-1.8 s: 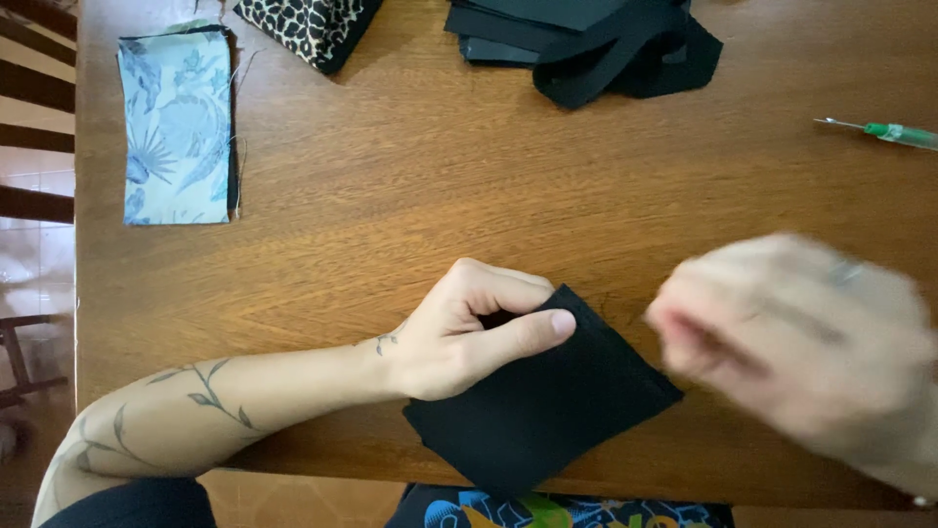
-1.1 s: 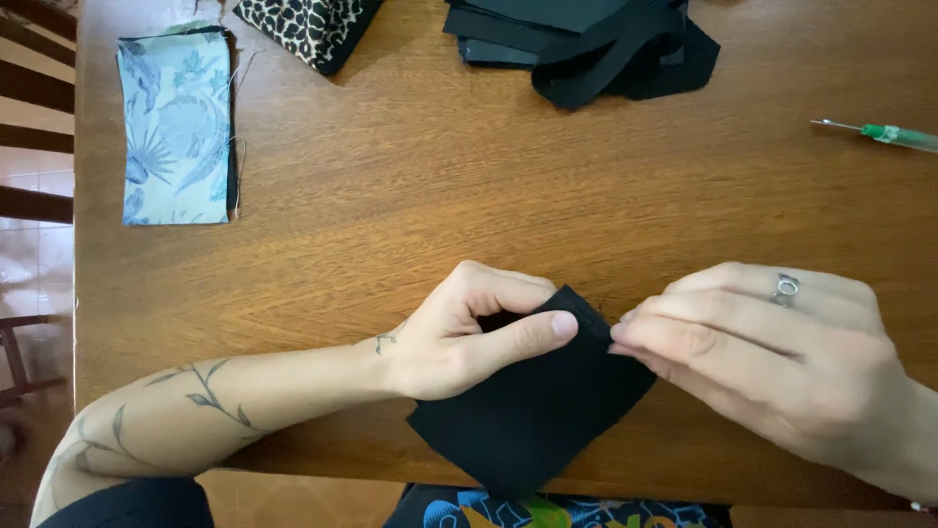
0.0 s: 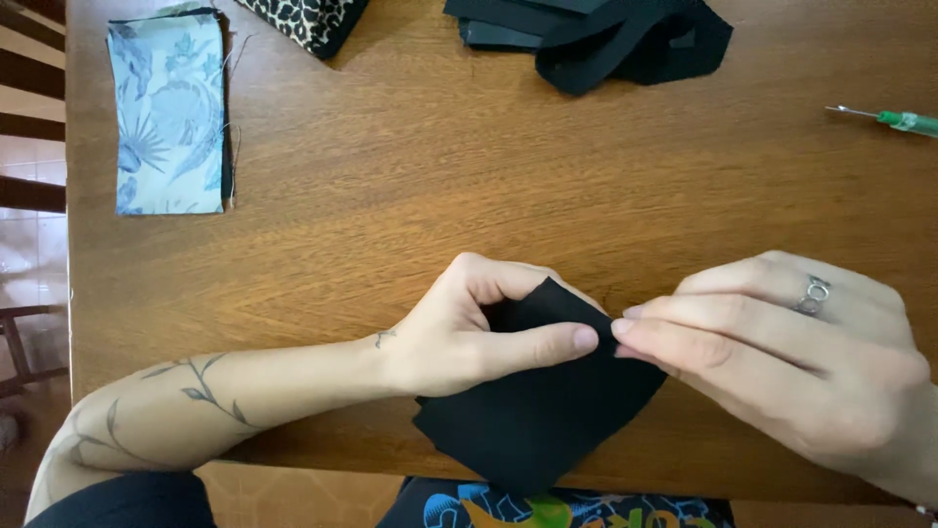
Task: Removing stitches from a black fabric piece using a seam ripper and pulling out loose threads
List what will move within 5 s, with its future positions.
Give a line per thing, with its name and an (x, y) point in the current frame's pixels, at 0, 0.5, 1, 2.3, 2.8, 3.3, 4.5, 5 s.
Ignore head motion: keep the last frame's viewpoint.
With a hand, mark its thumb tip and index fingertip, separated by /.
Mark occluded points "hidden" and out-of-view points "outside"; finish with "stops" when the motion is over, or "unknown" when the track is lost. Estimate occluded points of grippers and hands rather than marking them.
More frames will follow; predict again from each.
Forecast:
left hand: (587, 344)/(609, 331) (584, 341)/(596, 334) (586, 364)/(615, 328) (578, 337)/(608, 313) (577, 349)/(608, 320) (582, 356)/(617, 317) (597, 353)/(612, 340) (584, 340)/(617, 295)
right hand: (648, 333)/(629, 326) (654, 312)/(659, 328) (639, 346)/(635, 330) unknown

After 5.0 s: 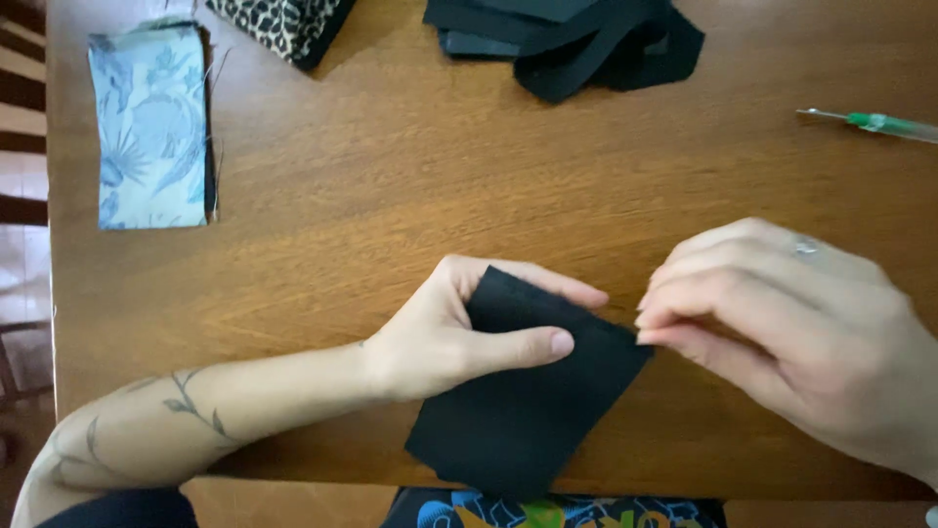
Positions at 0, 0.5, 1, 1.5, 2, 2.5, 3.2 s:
black rectangular fabric piece: (526, 386) (526, 413) (523, 403) (518, 410) (537, 405) (543, 408) (501, 405)
left hand: (568, 347)/(600, 300) (589, 384)/(610, 324) (582, 360)/(592, 309) (585, 354)/(589, 321) (576, 336)/(579, 310) (568, 341)/(569, 317) (539, 329)/(530, 325)
right hand: (653, 331)/(652, 322) (628, 337)/(639, 340) (642, 327)/(643, 324) (606, 338)/(625, 321) (609, 306)/(630, 298) (653, 280)/(655, 283) (649, 308)/(652, 300)

